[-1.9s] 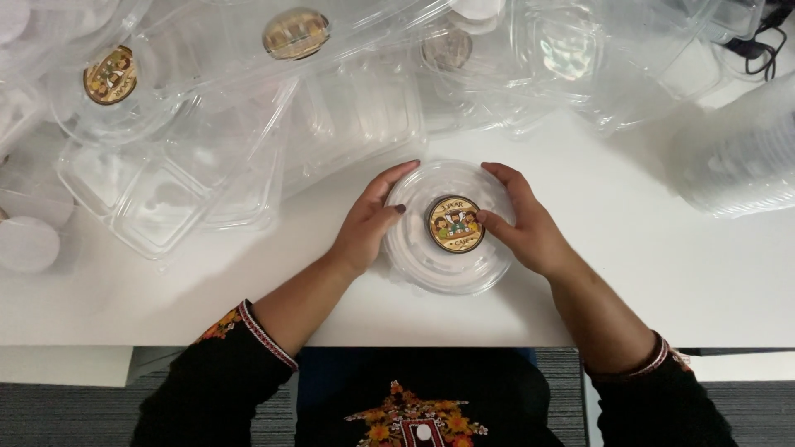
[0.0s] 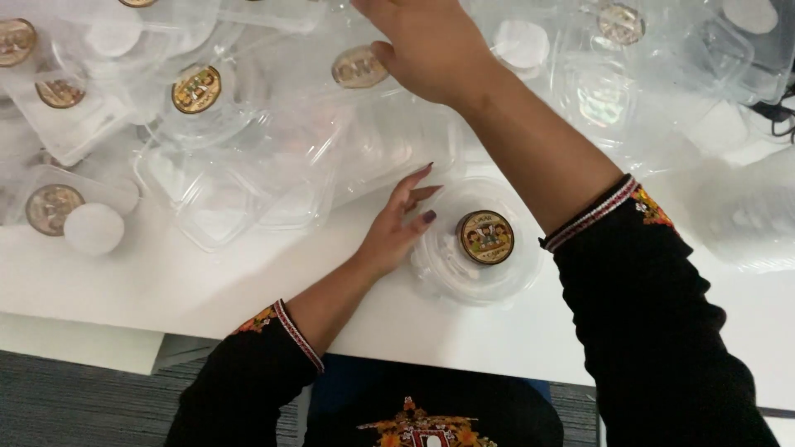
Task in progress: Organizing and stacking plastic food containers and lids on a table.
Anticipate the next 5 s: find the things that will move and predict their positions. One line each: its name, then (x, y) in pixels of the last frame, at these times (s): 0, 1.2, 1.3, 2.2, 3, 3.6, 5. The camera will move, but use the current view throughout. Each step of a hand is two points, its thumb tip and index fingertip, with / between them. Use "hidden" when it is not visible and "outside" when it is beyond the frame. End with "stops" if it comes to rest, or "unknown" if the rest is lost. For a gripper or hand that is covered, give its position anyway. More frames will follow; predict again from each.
stack of round clear lids: (479, 240) (481, 239) (478, 240) (468, 243) (468, 245) (459, 249) (412, 241)
round clear lid with cafe sticker: hidden (487, 237) (485, 235) (473, 238) (470, 241) (457, 244) (417, 236)
left hand: (436, 215)/(430, 168) (414, 194)/(431, 190) (423, 201)/(433, 188) (421, 217)/(438, 184) (407, 203)/(428, 173) (414, 212)/(435, 188) (285, 254)/(303, 253)
right hand: (379, 44)/(363, 0) (516, 309)/(510, 294) (515, 307)/(507, 290) (504, 229)/(507, 188) (561, 222)/(540, 193) (533, 227)/(517, 194) (486, 200)/(460, 180)

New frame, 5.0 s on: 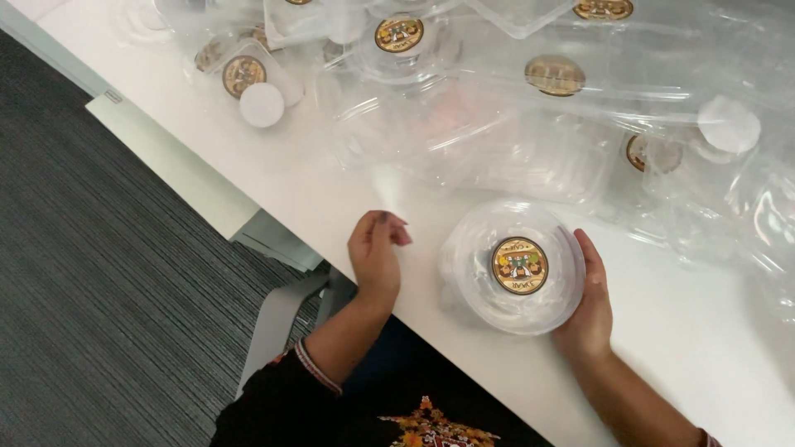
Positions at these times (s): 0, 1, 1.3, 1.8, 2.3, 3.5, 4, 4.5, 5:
round clear lid with cafe sticker: (399, 34) (401, 34) (344, 79) (497, 238) (519, 260) (510, 273) stops
rectangular clear lid with cafe sticker: (298, 4) (298, 4) (298, 4) (298, 4) (298, 4) (298, 4) (304, 9) (319, 39) (334, 69)
left hand: (385, 216)/(399, 224) (366, 58)/(359, 52) (300, 114)/(283, 90) (419, 241)/(419, 188) (461, 233)/(467, 209) (439, 216)/(435, 202) (344, 25)/outside (336, 22)/(330, 0) (267, 21)/(277, 22)
right hand: (599, 268)/(578, 235) (591, 262)/(573, 230) (605, 251)/(586, 224) (621, 243)/(609, 217) (598, 287)/(603, 228) (513, 322)/(514, 254) (527, 298)/(531, 238) (537, 287)/(545, 229) (540, 284)/(547, 228)

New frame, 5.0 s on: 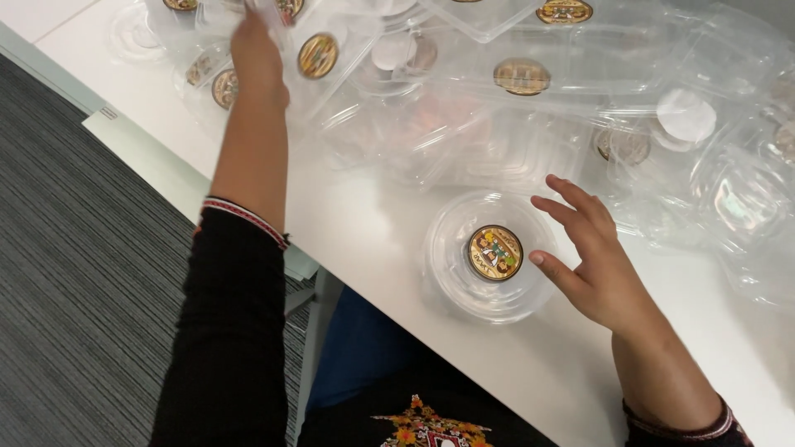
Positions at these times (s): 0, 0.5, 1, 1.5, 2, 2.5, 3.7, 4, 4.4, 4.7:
rectangular clear lid with cafe sticker: (318, 56) (317, 106) (328, 126) (328, 126) (324, 151) hidden hidden hidden hidden hidden
round clear lid with cafe sticker: (286, 6) (326, 34) (307, 30) (259, 39) (205, 74) (261, 111) (500, 243) stops
left hand: (251, 15)/(261, 16) (277, 42)/(291, 57) (255, 46)/(273, 56) (223, 69)/(249, 89) (202, 111)/(229, 102) (215, 125)/(250, 120) (436, 224)/(435, 203) (438, 227)/(433, 208) (384, 120)/(381, 101) (368, 110)/(366, 90)
right hand: (528, 257)/(532, 202) (526, 252)/(530, 200) (530, 250)/(532, 199) (415, 220)/(393, 166) (399, 191)/(372, 168) outside (560, 243)/(556, 207) (554, 242)/(552, 213) (574, 223)/(572, 190) (572, 223)/(569, 192)

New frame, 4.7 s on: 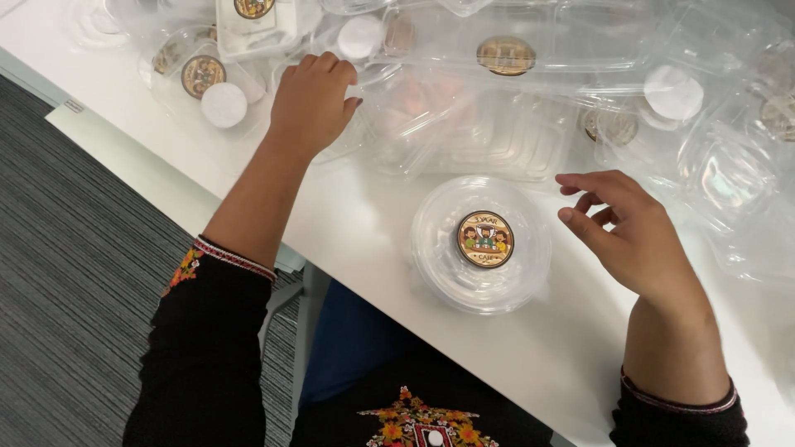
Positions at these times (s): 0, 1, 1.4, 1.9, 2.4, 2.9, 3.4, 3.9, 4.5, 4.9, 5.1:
round clear lid with cafe sticker: (360, 36) (417, 168) (481, 199) (498, 223) (491, 230) (489, 234) (492, 238) (485, 241) stops
left hand: (353, 103)/(349, 83) (304, 139)/(312, 128) (386, 186)/(406, 158) (418, 232)/(422, 183) (422, 231)/(422, 190) (418, 233)/(421, 196) (465, 218)/(472, 169) (448, 214)/(466, 184) (446, 213)/(461, 179) (419, 210)/(428, 181) (270, 144)/(245, 118)
right hand: (562, 213)/(559, 181) (562, 213)/(555, 177) (566, 213)/(557, 173) (571, 215)/(560, 185) (554, 223)/(549, 196) (549, 232)/(544, 204) (467, 269)/(479, 204) (458, 277)/(462, 216) (467, 265)/(469, 212) (499, 240)/(496, 204) (558, 200)/(553, 188)

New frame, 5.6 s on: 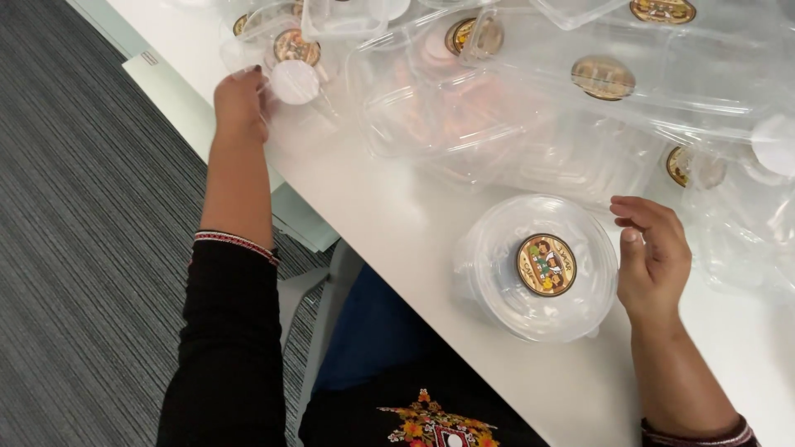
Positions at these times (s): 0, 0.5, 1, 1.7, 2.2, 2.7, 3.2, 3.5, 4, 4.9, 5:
stack of round clear lids: (534, 269) (534, 269) (534, 269) (534, 269) (534, 269) (534, 269) (534, 269) (534, 269) (536, 259) (769, 415) outside
round clear lid with cafe sticker: (296, 48) (275, 46) (159, 29) (519, 203) (562, 246) (540, 252) (539, 255) (537, 259) (535, 254) (774, 413) outside
rectangular clear lid with white circle: (294, 82) (295, 76) (311, 107) stops
left hand: (257, 70)/(255, 69) (211, 61)/(221, 52) (159, 81)/(143, 69) (432, 170)/(455, 139) (503, 201)/(524, 167) (502, 210)/(517, 178) (503, 213)/(511, 186) (428, 237)/(446, 193) (459, 211)/(473, 193) (695, 345)/(695, 306) (751, 388)/(753, 346)
right hand: (624, 221)/(617, 209) (630, 224)/(620, 214) (627, 221)/(621, 211) (663, 216)/(651, 205) (660, 231)/(658, 209) (616, 253)/(619, 230) (605, 258)/(609, 232) (632, 283)/(654, 244) (630, 297)/(597, 253) outside outside

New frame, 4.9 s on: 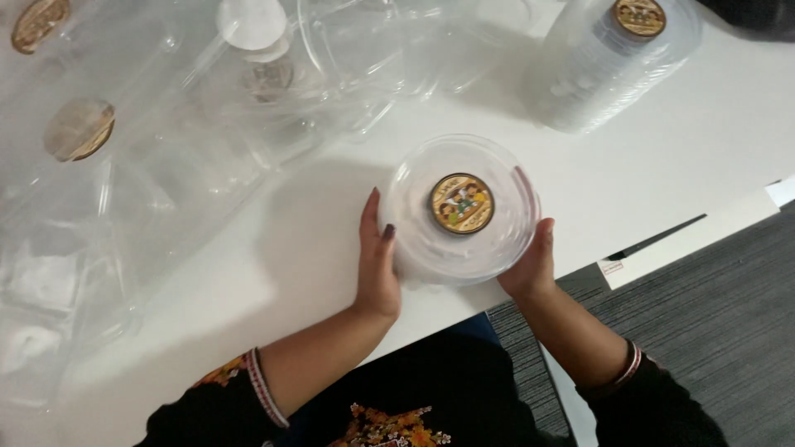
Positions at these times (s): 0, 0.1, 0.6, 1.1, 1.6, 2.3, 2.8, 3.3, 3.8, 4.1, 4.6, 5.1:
stack of round clear lids: (460, 211) (505, 205) (660, 170) (679, 134) (690, 126) (684, 100) (676, 103) (659, 129) hidden hidden hidden hidden
round clear lid with cafe sticker: (462, 204) (509, 198) (674, 159) (696, 120) (715, 106) (713, 78) (703, 80) (689, 112) hidden hidden hidden hidden
left hand: (392, 228)/(376, 192) (438, 210)/(421, 175) (605, 143)/(603, 116) (626, 127)/(624, 86) (606, 138)/(595, 113) (605, 154)/(590, 118) (554, 181)/(536, 128) (456, 222)/(451, 170) (298, 259)/(271, 231) (121, 291)/(79, 278) outside outside
right hand: (552, 217)/(507, 176) (585, 225)/(554, 177) (739, 213)/(732, 177) (769, 177)/(756, 143) (747, 193)/(753, 170) (666, 145)/(763, 134) (621, 150)/(753, 138) (651, 184)/(730, 193) (323, 228)/(309, 217) (218, 267)/(180, 264) (199, 290)/(172, 302) (209, 314)/(180, 332)

